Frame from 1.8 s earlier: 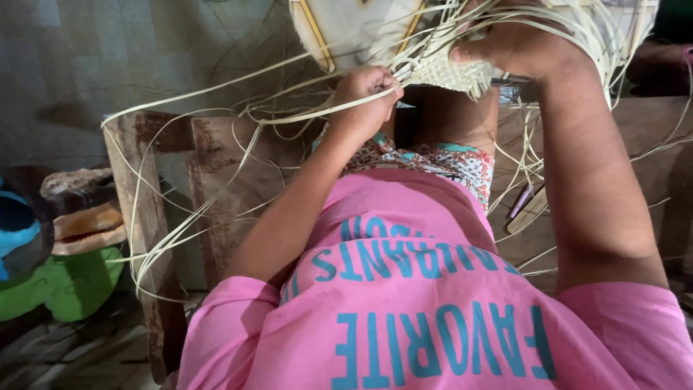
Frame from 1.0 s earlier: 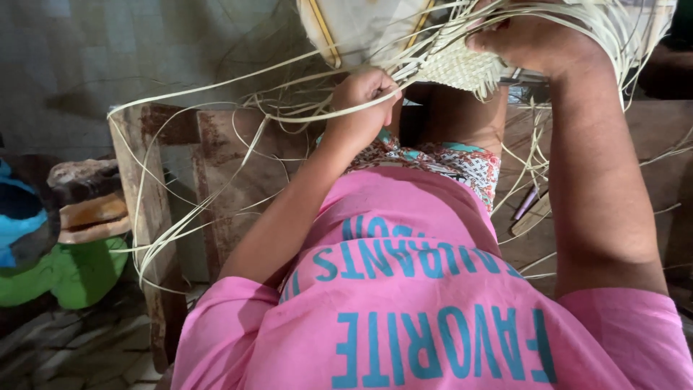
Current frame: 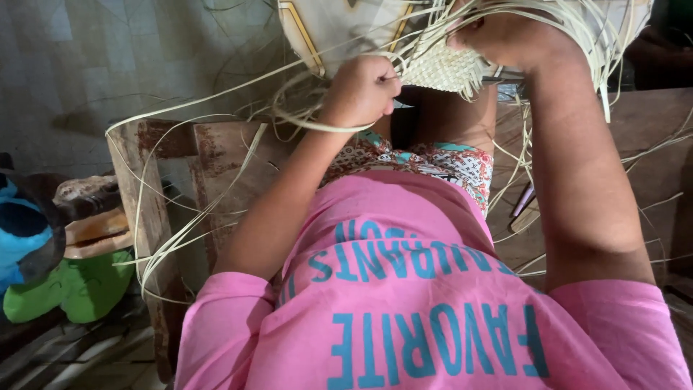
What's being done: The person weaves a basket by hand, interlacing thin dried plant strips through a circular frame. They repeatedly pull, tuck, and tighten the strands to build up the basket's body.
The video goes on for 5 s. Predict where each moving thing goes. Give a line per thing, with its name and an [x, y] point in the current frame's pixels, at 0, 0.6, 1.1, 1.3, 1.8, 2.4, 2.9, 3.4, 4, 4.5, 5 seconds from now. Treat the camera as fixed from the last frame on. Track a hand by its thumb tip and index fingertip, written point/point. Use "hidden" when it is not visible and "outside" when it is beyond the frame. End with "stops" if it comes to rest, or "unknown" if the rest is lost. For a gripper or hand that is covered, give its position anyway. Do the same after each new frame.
left hand: [396, 81]/[394, 100] [386, 90]/[384, 108] [360, 105]/[377, 100] [385, 106]/[395, 96] [425, 79]/[424, 88] [409, 110]/[407, 98] [456, 253]/[494, 272] [515, 383]/outside [440, 157]/[447, 166] [457, 85]/[456, 96] [449, 85]/[453, 107]
right hand: [450, 42]/[465, 37] [457, 45]/[462, 32] [460, 45]/[460, 28] [461, 46]/[463, 33] [464, 53]/[453, 36] [457, 60]/[470, 56] [457, 53]/[469, 56] [468, 44]/[476, 43] [454, 61]/[476, 66] [477, 51]/[496, 52] [459, 59]/[454, 47]

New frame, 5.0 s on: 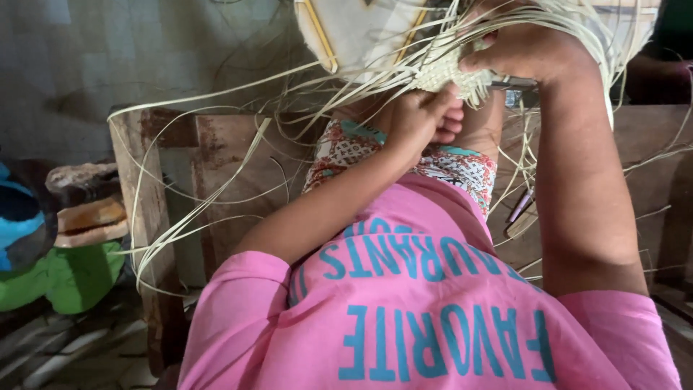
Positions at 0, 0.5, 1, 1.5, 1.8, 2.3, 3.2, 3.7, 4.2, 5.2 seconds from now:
left hand: [456, 88]/[458, 110] [390, 94]/[398, 91] [415, 101]/[411, 108] [432, 90]/[429, 72] [383, 78]/[394, 75] [402, 96]/[404, 106] [401, 88]/[409, 101] [396, 86]/[408, 102] [399, 84]/[405, 102] [381, 95]/[388, 103]
right hand: [465, 64]/[461, 52] [471, 64]/[486, 70] [462, 70]/[481, 67] [463, 72]/[476, 61] [462, 71]/[480, 65] [458, 70]/[476, 64] [454, 77]/[466, 55] [469, 70]/[484, 67] [463, 62]/[481, 61] [462, 47]/[486, 58]

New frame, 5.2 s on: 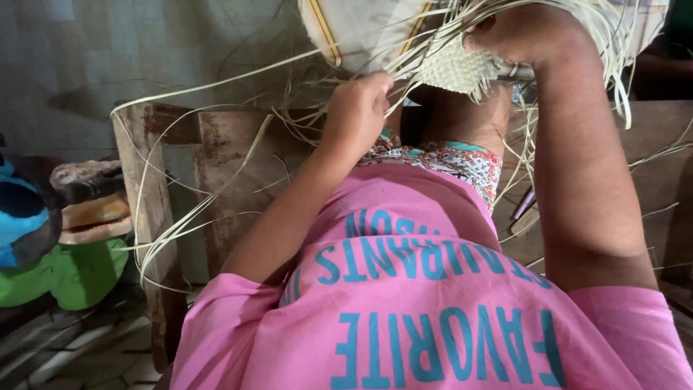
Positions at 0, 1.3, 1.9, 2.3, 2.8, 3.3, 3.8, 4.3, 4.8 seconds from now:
pale woven basket piece with loose strips: [456, 60] [457, 57] [459, 57] [458, 55] [458, 59] [454, 56] [459, 56] [461, 53] [477, 48]
left hand: [385, 90]/[392, 98] [378, 89]/[387, 102] [412, 70]/[398, 89] [401, 74]/[412, 71] [393, 73]/[403, 83] [380, 74]/[389, 93] [389, 87]/[388, 97] [401, 77]/[400, 95] [423, 76]/[415, 93]
right hand: [468, 41]/[492, 52] [466, 57]/[484, 52] [474, 53]/[484, 52] [473, 54]/[480, 51] [449, 59]/[467, 39] [466, 49]/[482, 44] [471, 43]/[488, 41] [485, 32]/[483, 43] [515, 34]/[508, 29]

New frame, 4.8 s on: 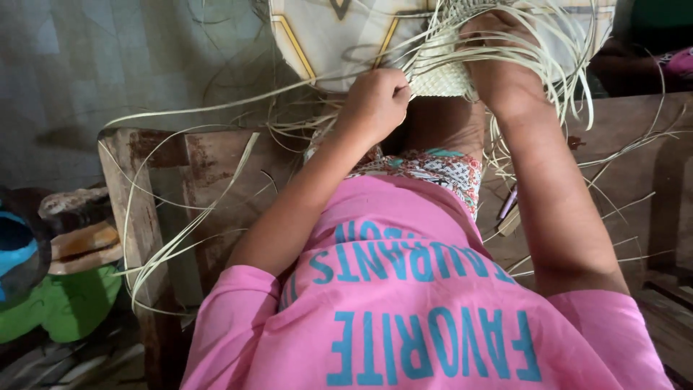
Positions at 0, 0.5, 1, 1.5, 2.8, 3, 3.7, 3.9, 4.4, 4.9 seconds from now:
left hand: [400, 88]/[393, 104] [389, 86]/[391, 101] [377, 93]/[380, 107] [369, 106]/[385, 103] [376, 92]/[376, 111] [378, 98]/[375, 114] [384, 95]/[395, 111] [388, 95]/[391, 111] [364, 105]/[374, 119] [397, 99]/[392, 113]
right hand: [483, 44]/[476, 41] [451, 72]/[467, 42] [465, 51]/[468, 34] [470, 46]/[473, 43] [454, 63]/[462, 42] [454, 62]/[464, 36] [452, 61]/[465, 43] [446, 72]/[458, 49] [454, 63]/[475, 45] [477, 83]/[461, 43]

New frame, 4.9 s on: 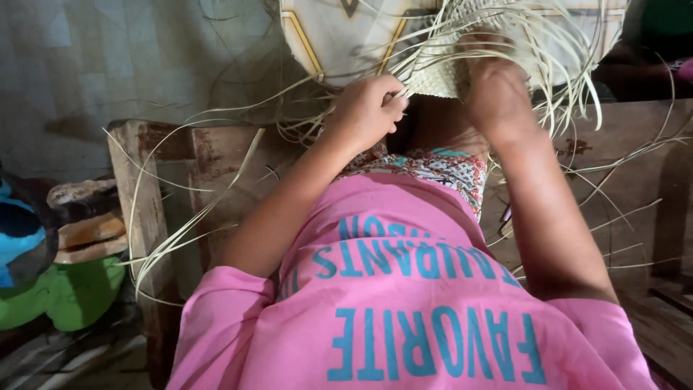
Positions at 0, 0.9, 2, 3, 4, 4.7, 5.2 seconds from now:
left hand: [403, 96]/[398, 110] [388, 102]/[384, 100] [394, 83]/[394, 100] [403, 89]/[403, 97] [404, 100]/[404, 89] [399, 96]/[401, 92] [396, 92]/[401, 95]
right hand: [484, 83]/[469, 43] [461, 94]/[446, 90] [410, 114]/[403, 103] [400, 118]/[402, 115] [442, 91]/[446, 97] [401, 114]/[402, 114] [382, 142]/[388, 136]

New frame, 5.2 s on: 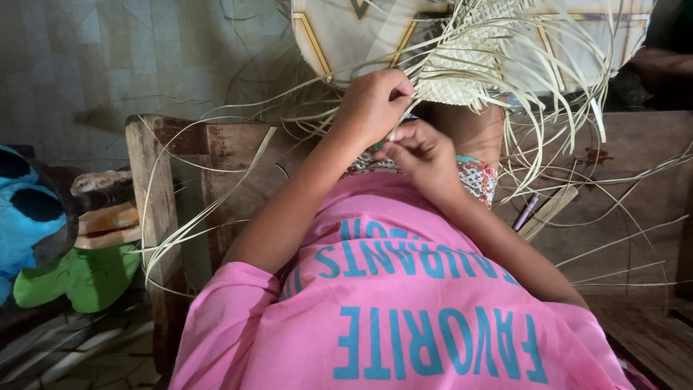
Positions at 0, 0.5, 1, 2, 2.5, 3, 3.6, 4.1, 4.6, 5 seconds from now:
left hand: [403, 96]/[407, 99] [406, 104]/[408, 104] [412, 77]/[411, 84] [402, 68]/[404, 76] [404, 68]/[404, 68] [424, 86]/[421, 71] [405, 70]/[411, 65] [394, 71]/[406, 56] [413, 69]/[410, 67] [415, 71]/[417, 60]
right hand: [386, 145]/[393, 140] [415, 114]/[409, 118] [429, 96]/[426, 102] [420, 90]/[415, 95] [418, 91]/[414, 100] [432, 91]/[417, 98] [428, 88]/[413, 95] [426, 90]/[417, 94] [428, 88]/[407, 105] [423, 94]/[413, 96]

